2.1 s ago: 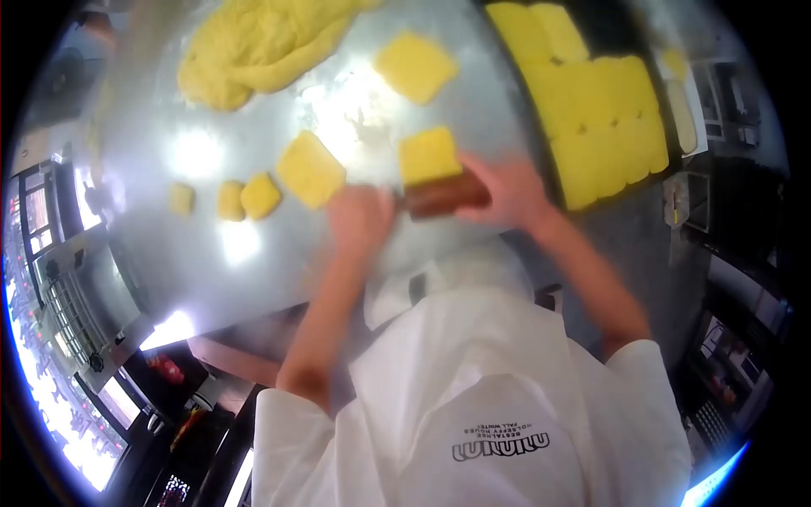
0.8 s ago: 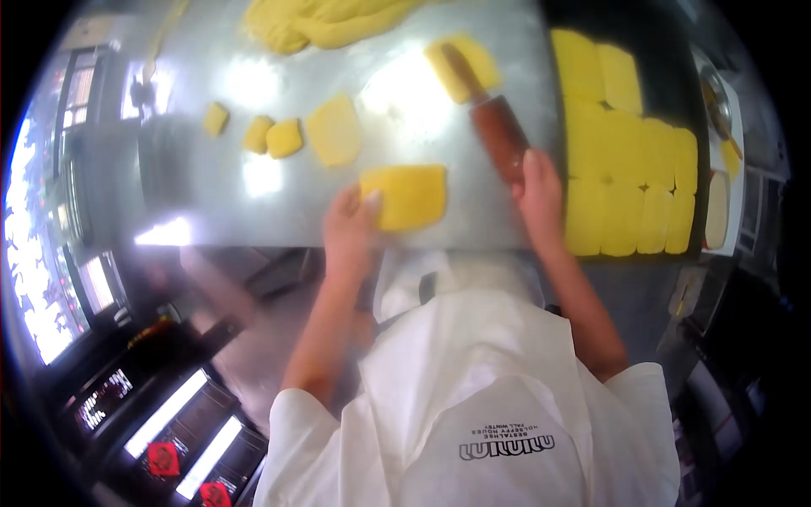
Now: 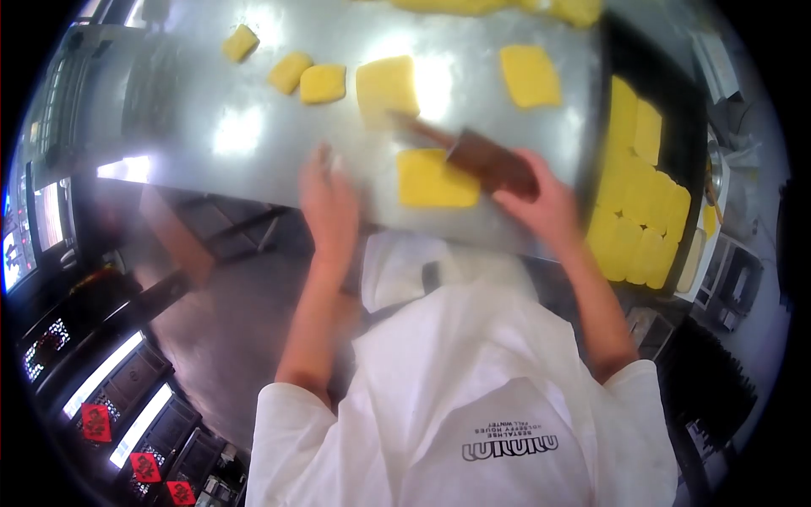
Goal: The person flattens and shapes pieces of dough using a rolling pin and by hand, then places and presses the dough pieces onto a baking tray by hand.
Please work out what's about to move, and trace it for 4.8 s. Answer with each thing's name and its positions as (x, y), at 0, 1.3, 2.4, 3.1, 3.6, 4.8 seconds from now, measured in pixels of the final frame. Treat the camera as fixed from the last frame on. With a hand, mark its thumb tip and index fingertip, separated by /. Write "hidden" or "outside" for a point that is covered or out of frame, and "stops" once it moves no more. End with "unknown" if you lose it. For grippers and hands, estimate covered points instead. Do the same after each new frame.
wooden rolling pin: (489, 162) (508, 117) stops
flat yellow dough piece: (438, 179) (441, 177) (587, 181) (681, 155) (670, 152) (677, 152)
left hand: (344, 166)/(323, 144) (399, 169)/(384, 147) (604, 190)/(604, 170) (691, 142)/(687, 136) (680, 139)/(672, 130) (671, 175)/(678, 143)
right hand: (496, 197)/(516, 152) (511, 140)/(536, 121) (586, 182)/(564, 156) (683, 175)/(673, 176) (680, 172)/(672, 180) (691, 171)/(692, 168)

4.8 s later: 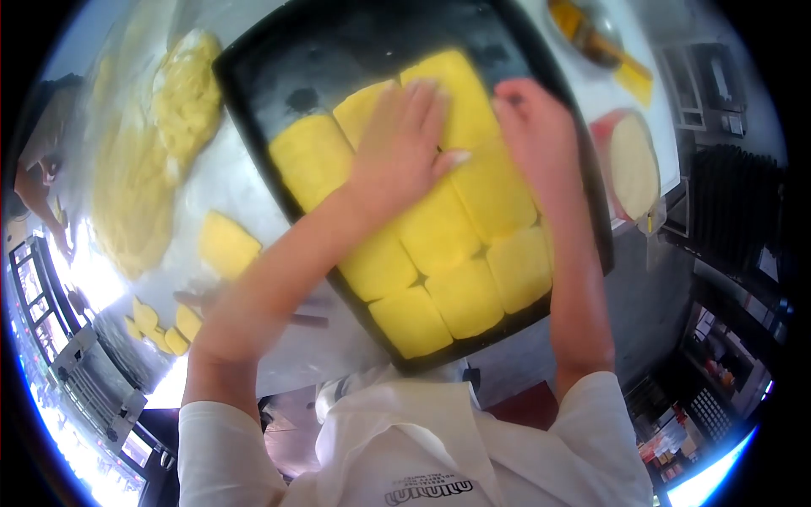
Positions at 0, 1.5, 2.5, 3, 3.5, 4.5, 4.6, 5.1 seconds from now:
wooden rolling pin: (241, 308) (241, 308) (241, 308) (299, 347) (325, 350) (301, 317) (301, 314) (260, 327)
flat yellow dough piece: (229, 245) (229, 245) (229, 245) (235, 243) (194, 303) (249, 334) (257, 326) (242, 337)
left hand: (461, 156)/(437, 91) (401, 219)/(399, 174) (255, 360)/(244, 342) (216, 223)/(207, 215) (196, 298)/(188, 288) (248, 320)/(207, 298) (272, 318)/(227, 293) (206, 324)/(209, 324)
right hand: (498, 105)/(504, 91) (453, 134)/(462, 125) (288, 338)/(275, 298) (319, 377)/(321, 334) (329, 376)/(347, 343) (304, 348)/(324, 313) (305, 343)/(324, 309) (272, 347)/(263, 309)

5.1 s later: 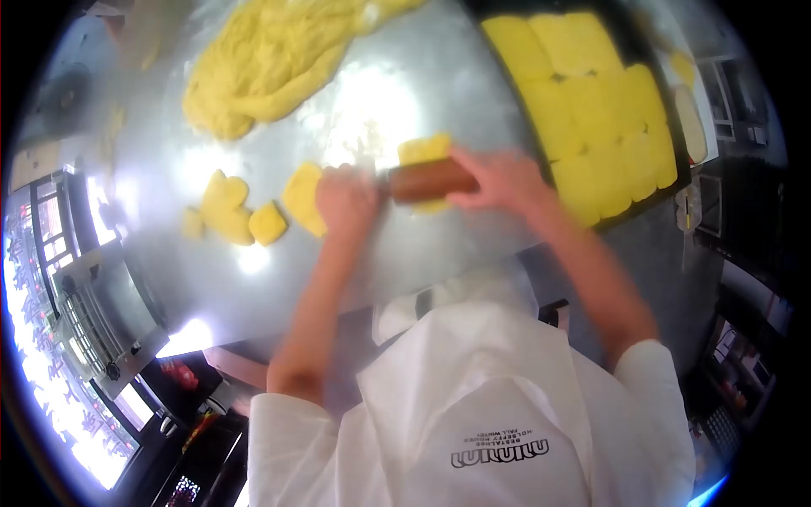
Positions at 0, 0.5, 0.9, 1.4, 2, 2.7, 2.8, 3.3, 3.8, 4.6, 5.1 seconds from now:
wooden rolling pin: (431, 180) (430, 169) (439, 188) (488, 124) (487, 120) (461, 123) (461, 119) (436, 162) (449, 209) (435, 97) (435, 97)
flat yellow dough piece: (427, 170) (427, 170) (427, 170) (433, 176) (444, 187) (439, 199) (444, 199) (426, 206) stops
left hand: (359, 169)/(353, 177) (369, 160)/(362, 179) (376, 190)/(369, 200) (417, 145)/(407, 138) (444, 232)/(450, 207) (427, 179)/(416, 145) (445, 173)/(417, 133) (340, 212)/(312, 197) (381, 233)/(380, 245) (407, 207)/(378, 176) (460, 222)/(413, 183)
right hand: (454, 193)/(449, 152) (446, 156)/(450, 114) (453, 189)/(463, 144) (515, 137)/(508, 140) (516, 134)/(505, 139) (492, 128)/(487, 132) (486, 126)/(484, 131) (457, 187)/(447, 139) (460, 223)/(438, 169) (447, 111)/(457, 92) (465, 137)/(466, 108)

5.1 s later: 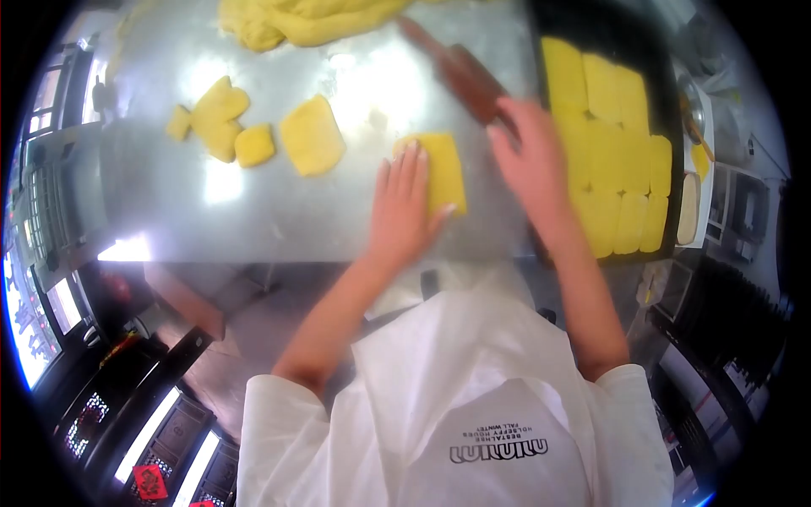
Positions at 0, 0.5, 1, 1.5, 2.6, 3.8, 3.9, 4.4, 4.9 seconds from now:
flat yellow dough piece: (432, 175) (426, 177) (434, 178) (452, 203) (662, 111) (665, 114) (664, 110) stops
left hand: (451, 207)/(420, 153) (370, 194)/(362, 162) (419, 147)/(416, 133) (445, 186)/(440, 173) (669, 95)/(665, 91) (659, 119)/(671, 101) (658, 132)/(668, 108) stops
right hand: (491, 127)/(503, 102) (444, 169)/(432, 165) (528, 165)/(519, 156) (528, 209)/(524, 197) (673, 125)/(668, 125) (677, 144)/(681, 137) (674, 140)/(679, 132) (679, 127)/(683, 111) (681, 121)/(683, 104)

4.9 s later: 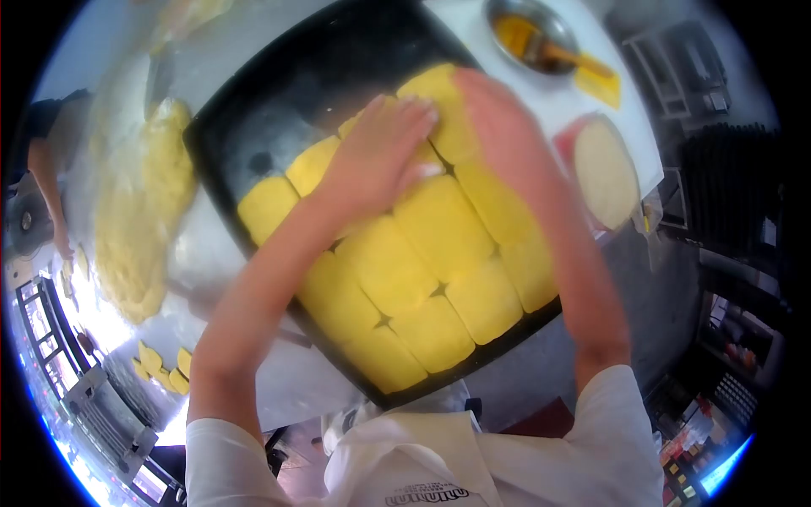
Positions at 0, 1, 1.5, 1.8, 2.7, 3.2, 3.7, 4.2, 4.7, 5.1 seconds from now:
wooden rolling pin: (234, 313) (234, 313) (234, 313) (234, 313) (247, 317) (243, 320) (246, 317) (244, 319) (235, 337) (223, 369)
flat yellow dough piece: (185, 364) (185, 364) (185, 364) (185, 364) (189, 392) (239, 375) (243, 382) (240, 365) (230, 381) (230, 381)
left hand: (432, 169)/(430, 115) (422, 359)/(438, 343) (306, 401)/(295, 390) (212, 383)/(193, 372) (200, 410)/(191, 408) (227, 368)/(212, 354) (265, 395)/(219, 367) (252, 371)/(214, 355) (216, 395)/(191, 378) (191, 371)/(201, 376)
right hand: (475, 111)/(461, 79) (485, 154)/(493, 121) (443, 183)/(447, 146) (269, 344)/(251, 304) (256, 346)/(257, 317) (255, 346)/(250, 321) (256, 344)/(257, 315) (257, 344)/(256, 317) (250, 365)/(245, 328) (219, 376)/(215, 346)

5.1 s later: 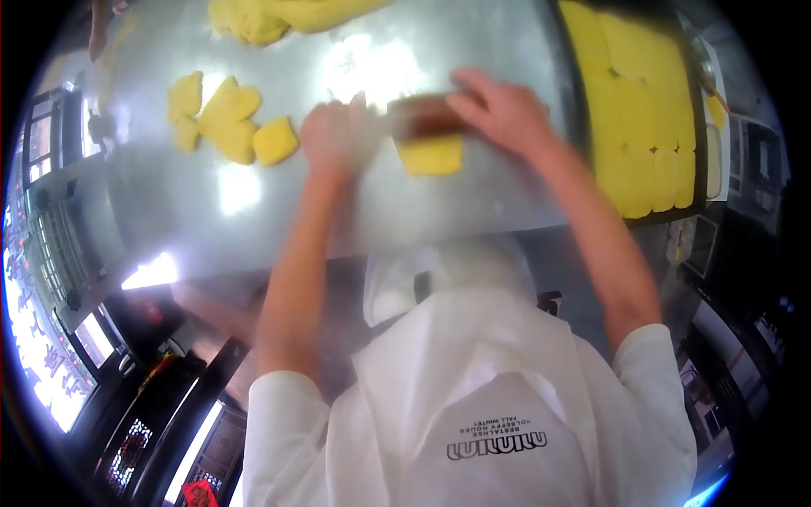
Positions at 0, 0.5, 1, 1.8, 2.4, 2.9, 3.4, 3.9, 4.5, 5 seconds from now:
wooden rolling pin: (428, 117) (441, 168) (511, 69) (507, 70) (505, 74) (504, 75) (503, 77) (498, 78) (422, 124) (429, 137)
left hand: (361, 102)/(351, 127) (366, 160)/(355, 173) (454, 160)/(435, 107) (413, 129)/(404, 92) (429, 126)/(419, 116) (437, 203)/(444, 173) (442, 133)/(435, 113) (496, 157)/(450, 99) (358, 131)/(352, 150) (359, 145)/(355, 166)
right hand: (452, 107)/(461, 76) (451, 180)/(460, 117) (524, 85)/(539, 77) (447, 106)/(462, 85) (504, 109)/(534, 81) (511, 109)/(534, 80) (509, 112)/(532, 80) (506, 113)/(530, 79) (442, 127)/(443, 82) (449, 132)/(452, 87)

